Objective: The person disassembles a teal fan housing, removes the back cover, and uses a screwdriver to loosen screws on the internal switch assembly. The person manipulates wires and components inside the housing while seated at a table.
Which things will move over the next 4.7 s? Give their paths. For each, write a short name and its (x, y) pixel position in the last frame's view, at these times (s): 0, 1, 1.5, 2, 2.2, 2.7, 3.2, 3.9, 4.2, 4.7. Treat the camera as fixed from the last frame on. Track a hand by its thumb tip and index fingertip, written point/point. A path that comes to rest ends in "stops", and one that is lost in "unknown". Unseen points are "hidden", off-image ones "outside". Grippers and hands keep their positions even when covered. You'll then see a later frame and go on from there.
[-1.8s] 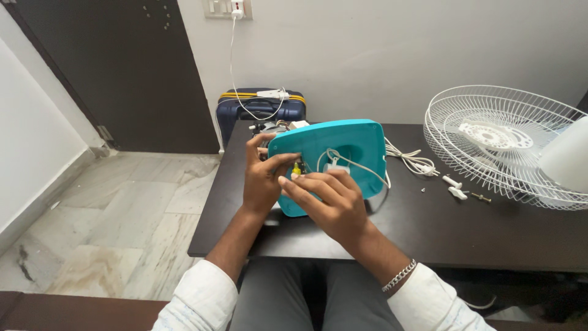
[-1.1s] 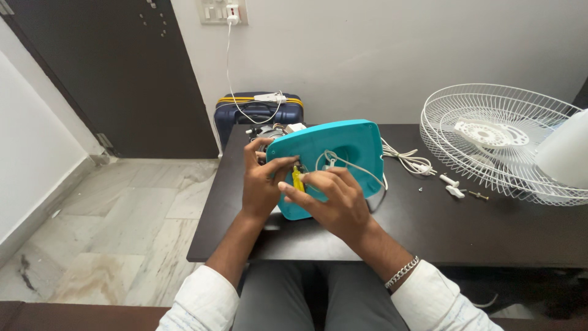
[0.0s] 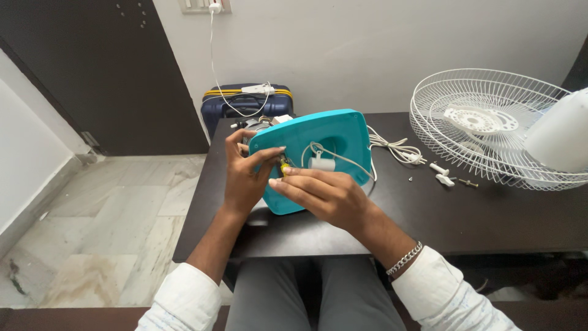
right hand: (287, 189)/(273, 182) (280, 195)/(269, 179) (286, 197)/(274, 190) (286, 202)/(277, 196) (290, 198)/(280, 190) (285, 191)/(271, 182) (288, 194)/(276, 181) (293, 199)/(283, 188) (290, 199)/(283, 185) (290, 190)/(279, 175)

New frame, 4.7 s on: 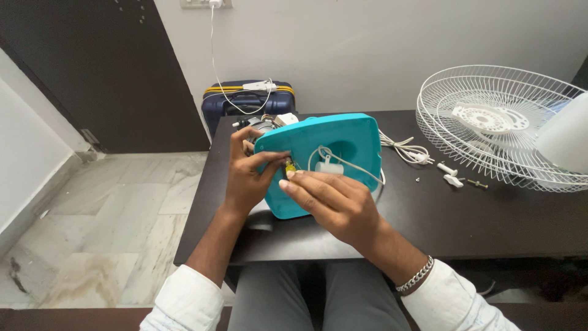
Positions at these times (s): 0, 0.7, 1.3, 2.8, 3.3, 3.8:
right hand: (295, 195)/(285, 180) (300, 196)/(287, 186) (293, 205)/(279, 192) (290, 197)/(284, 181) (292, 195)/(277, 180) (297, 193)/(279, 177)

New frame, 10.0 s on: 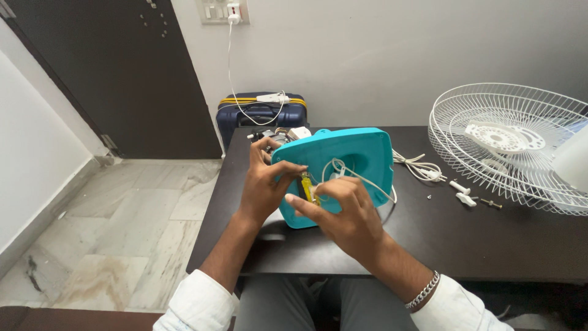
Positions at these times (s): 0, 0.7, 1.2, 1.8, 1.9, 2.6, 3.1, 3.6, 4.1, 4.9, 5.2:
yellow screwdriver: (309, 188) (303, 189) (306, 192) (309, 192) (309, 189) (304, 185) (301, 195) (335, 204) (392, 202) (446, 200) (449, 200)
left hand: (303, 174)/(304, 168) (304, 174)/(302, 167) (302, 174)/(302, 162) (305, 176)/(305, 167) (305, 175)/(304, 167) (306, 180)/(303, 166) (303, 178)/(300, 167) (301, 180)/(295, 172) (356, 197)/(362, 191) (427, 211)/(424, 200) (419, 214)/(417, 209)
right hand: (305, 210)/(291, 196) (301, 216)/(292, 200) (298, 219)/(289, 207) (303, 214)/(292, 204) (306, 214)/(294, 206) (302, 209)/(300, 200) (296, 215)/(293, 209) (322, 199)/(328, 190) (362, 201)/(357, 189) (435, 206)/(440, 198) (446, 206)/(449, 194)

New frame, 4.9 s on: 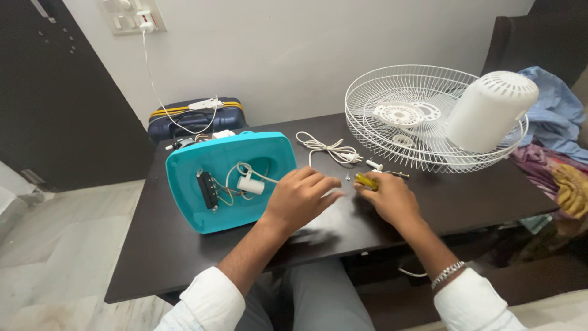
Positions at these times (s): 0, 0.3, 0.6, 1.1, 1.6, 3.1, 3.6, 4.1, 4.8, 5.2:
yellow screwdriver: (366, 181) (370, 180) (370, 174) (350, 159) (344, 158) (377, 156) (330, 194) (242, 232) (242, 236) (232, 245)
left hand: (340, 195)/(335, 186) (336, 200)/(335, 195) (326, 195)/(325, 191) (297, 198)/(297, 193) (280, 200)/(280, 195) (264, 201)/(263, 197) (178, 203)/(156, 195) (219, 217)/(214, 197) (222, 215)/(218, 205) (223, 217)/(219, 210)
right hand: (357, 188)/(362, 179) (367, 186)/(370, 175) (371, 182)/(371, 168) (355, 167)/(351, 154) (350, 165)/(349, 159) (366, 161)/(370, 156) (316, 197)/(317, 196) (232, 236)/(240, 226) (234, 238)/(234, 230) (223, 247)/(217, 235)

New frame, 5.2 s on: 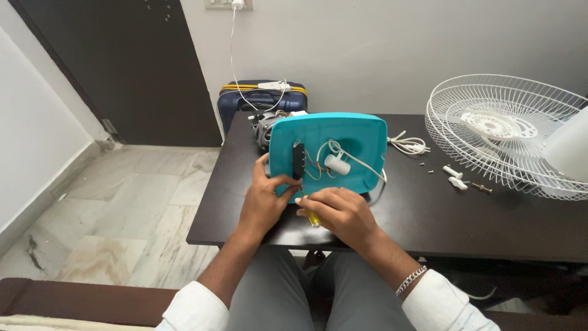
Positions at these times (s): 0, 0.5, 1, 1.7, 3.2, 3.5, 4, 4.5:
yellow screwdriver: (311, 214) (300, 209) (298, 216) (305, 211) (302, 204) (302, 207) (306, 209) (310, 209)
right hand: (302, 215)/(301, 202) (294, 228)/(282, 218) (294, 225)/(287, 232) (305, 220)/(292, 224) (302, 222)/(288, 223) (301, 223)/(288, 226) (308, 219)/(297, 221) (313, 216)/(303, 218)

